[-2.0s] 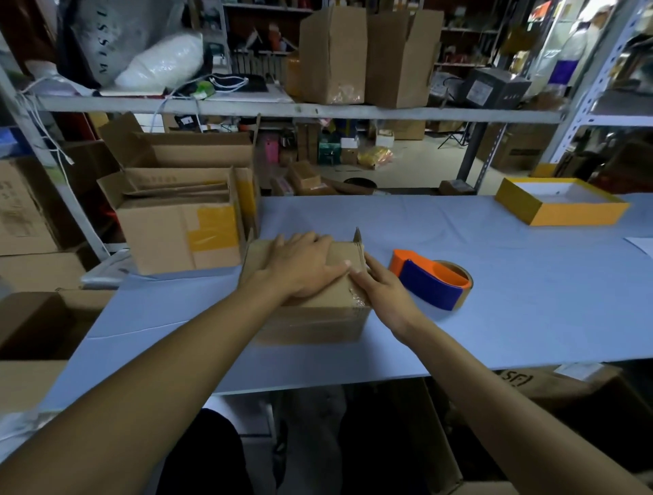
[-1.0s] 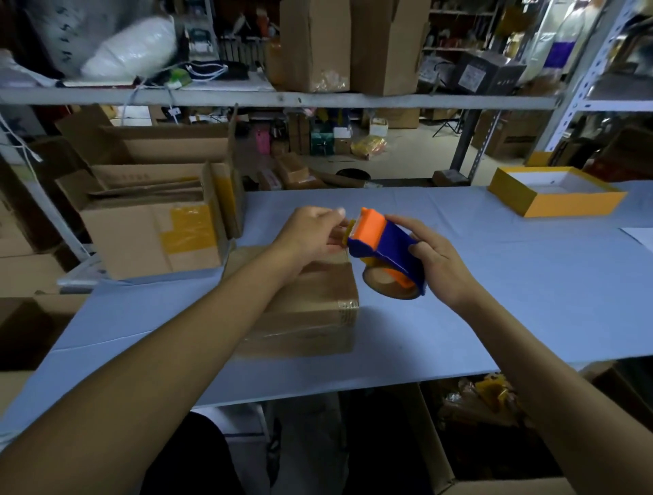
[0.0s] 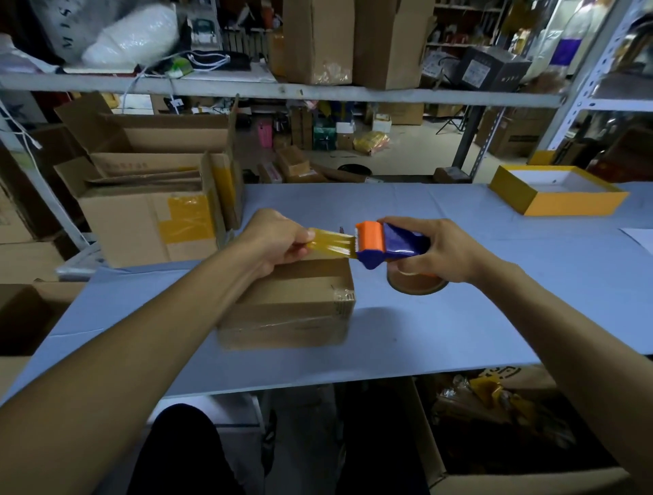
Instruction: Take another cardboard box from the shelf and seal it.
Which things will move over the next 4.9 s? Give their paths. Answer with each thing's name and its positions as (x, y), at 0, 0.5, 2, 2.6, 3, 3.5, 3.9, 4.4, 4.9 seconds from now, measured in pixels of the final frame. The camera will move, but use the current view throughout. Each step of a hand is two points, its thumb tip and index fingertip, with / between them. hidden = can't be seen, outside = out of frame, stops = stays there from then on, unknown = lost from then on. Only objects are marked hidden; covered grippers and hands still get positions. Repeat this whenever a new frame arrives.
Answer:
orange and blue tape dispenser: (398, 253) (403, 255) (390, 273) (387, 265) (387, 270) (393, 274) (390, 273) (392, 255) (398, 261)
left hand: (314, 235)/(309, 232) (309, 249)/(296, 249) (349, 239)/(323, 252) (350, 241)/(326, 254) (349, 241)/(327, 255) (350, 239)/(327, 254) (348, 239)/(322, 253) (359, 247)/(319, 236) (303, 310)/(324, 262)
right hand: (392, 264)/(386, 214) (395, 261)/(384, 223) (370, 271)/(366, 253) (354, 269)/(358, 256) (358, 271)/(362, 261) (357, 271)/(367, 261) (360, 280)/(372, 263) (402, 265)/(391, 241) (365, 263)/(333, 259)

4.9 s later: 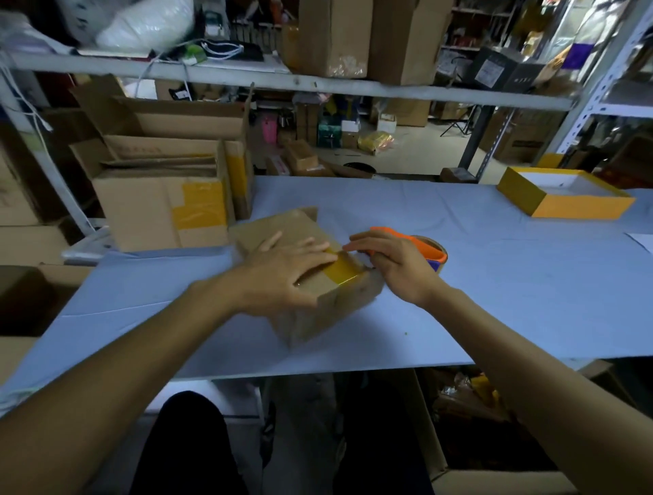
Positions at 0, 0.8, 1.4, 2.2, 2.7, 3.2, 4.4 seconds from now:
small cardboard box with yellow tape: (306, 274) (298, 266) (299, 267) (293, 266) (294, 266) (280, 267) (294, 271)
orange and blue tape dispenser: (413, 251) (413, 251) (413, 251) (413, 251) (413, 251) (413, 251) (394, 240)
left hand: (318, 297)/(338, 253) (310, 289)/(310, 240) (309, 278)/(311, 242) (292, 278)/(304, 247) (290, 277)/(304, 249) (327, 293)/(324, 262) (353, 218)/(352, 218)
right hand: (378, 255)/(347, 249) (317, 289)/(323, 257) (320, 285)/(333, 274) (321, 280)/(333, 267) (321, 280)/(333, 267) (348, 256)/(344, 238) (404, 219)/(389, 217)

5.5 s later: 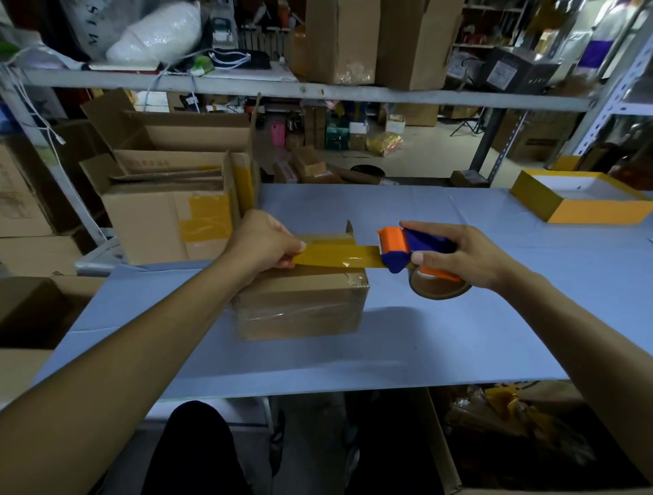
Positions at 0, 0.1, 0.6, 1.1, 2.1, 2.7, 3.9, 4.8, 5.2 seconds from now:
orange and blue tape dispenser: (422, 258) (421, 257) (410, 269) (401, 275) (400, 280) (399, 281) (407, 277) (389, 287) (389, 297)
left hand: (305, 244)/(297, 247) (306, 244)/(300, 249) (302, 256)/(281, 244) (363, 243)/(358, 249) (358, 242)/(353, 248) (359, 243)/(354, 248) (363, 238)/(360, 238) (328, 327)/(334, 263) (304, 297)/(320, 262)
right hand: (412, 250)/(403, 216) (410, 247)/(402, 216) (398, 261)/(388, 233) (387, 269)/(378, 242) (390, 280)/(378, 250) (377, 275)/(368, 255) (384, 273)/(378, 246) (387, 259)/(374, 248) (322, 279)/(322, 262)

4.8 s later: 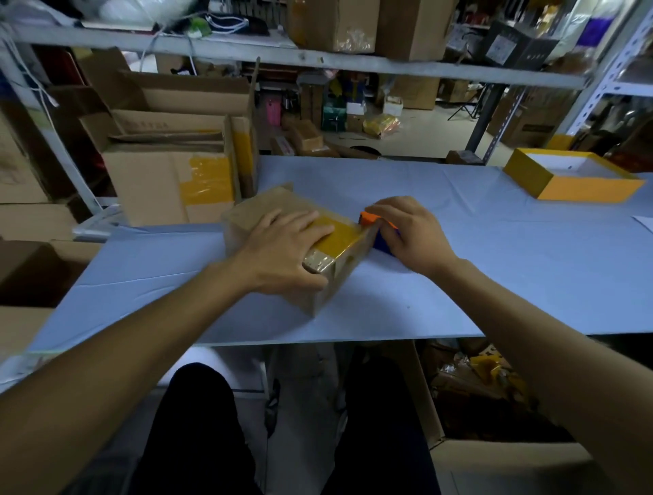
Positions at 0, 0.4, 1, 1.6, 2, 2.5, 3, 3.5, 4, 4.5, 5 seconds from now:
small cardboard box with yellow tape: (298, 249) (307, 239) (304, 229) (306, 228) (306, 228) (304, 231) (307, 237) (320, 212) (315, 225) (312, 242) (313, 241)
orange and blue tape dispenser: (386, 233) (408, 229) stops
left hand: (326, 280)/(333, 223) (304, 251)/(319, 221) (303, 258)/(314, 213) (300, 253)/(311, 212) (300, 250)/(310, 211) (297, 218)/(309, 212) (279, 207)/(264, 220) (306, 195)/(287, 153) (342, 236)/(345, 177) (338, 258)/(334, 204) (299, 222)/(256, 182)
right hand: (383, 220)/(371, 211) (322, 235)/(321, 221) (306, 256)/(316, 216) (308, 256)/(317, 220) (310, 257)/(313, 217) (323, 251)/(322, 212) (370, 236)/(345, 209) (348, 210)/(349, 202) (360, 185)/(348, 201) (364, 232)/(363, 212) (362, 231)/(362, 206)

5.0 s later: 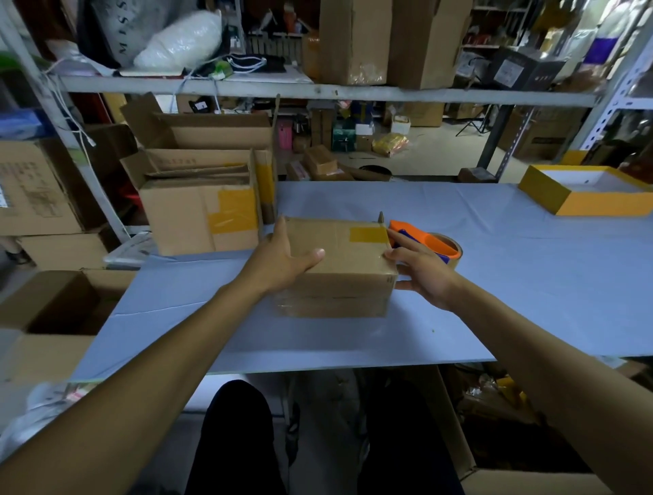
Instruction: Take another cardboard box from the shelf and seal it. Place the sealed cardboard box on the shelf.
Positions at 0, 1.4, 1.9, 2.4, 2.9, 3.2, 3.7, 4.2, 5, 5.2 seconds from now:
small cardboard box with yellow tape: (335, 265) (191, 241) (182, 247) (163, 248) stops
plain brown cardboard box: (355, 39) (355, 39) (355, 39) (355, 39) (355, 39) (357, 33) (355, 34) outside (359, 248) (356, 243)
left hand: (323, 249)/(280, 211) (134, 278)/(92, 225) (150, 270)/(70, 225) (183, 169)/(128, 88) (316, 65)/outside (358, 49)/(326, 3) (356, 79)/(338, 37) (366, 70)/outside (388, 232)/(375, 193) (388, 220)/(370, 177)
right hand: (384, 256)/(382, 230) (215, 266)/(241, 220) (203, 263)/(241, 201) (239, 137)/(257, 81) (363, 42)/(390, 17) (374, 36)/(394, 27) (359, 58)/(390, 33) (349, 32)/outside (409, 259)/(404, 241) (406, 259)/(397, 233)

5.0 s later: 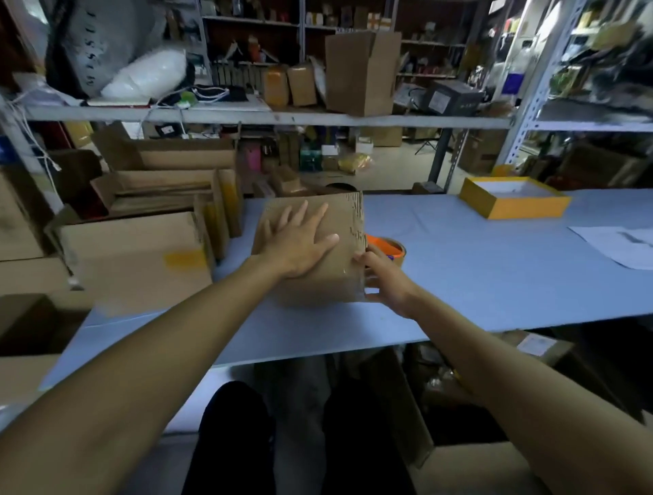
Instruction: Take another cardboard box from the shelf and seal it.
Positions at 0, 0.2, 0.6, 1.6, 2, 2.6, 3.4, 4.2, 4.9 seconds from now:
orange and blue tape dispenser: (382, 252) (382, 252) (382, 252) (392, 244) (387, 244) (393, 246) (389, 261) (388, 266) (396, 266)
plain brown cardboard box: (311, 249) (308, 244) (301, 254) (301, 279) stops
left hand: (334, 234)/(324, 203) (334, 224)/(319, 189) (332, 228)/(314, 212) (347, 215)/(351, 228) (354, 228)/(352, 232) (313, 233)/(311, 237) (325, 242)/(318, 207) (364, 258)/(352, 240) (365, 259)/(343, 244)
right hand: (351, 255)/(350, 241) (349, 255)/(343, 235) (356, 242)/(350, 241) (404, 222)/(395, 234) (378, 239)/(381, 215) (385, 235)/(381, 214) (377, 249)/(376, 231) (379, 251)/(376, 237) (388, 247)/(385, 239)

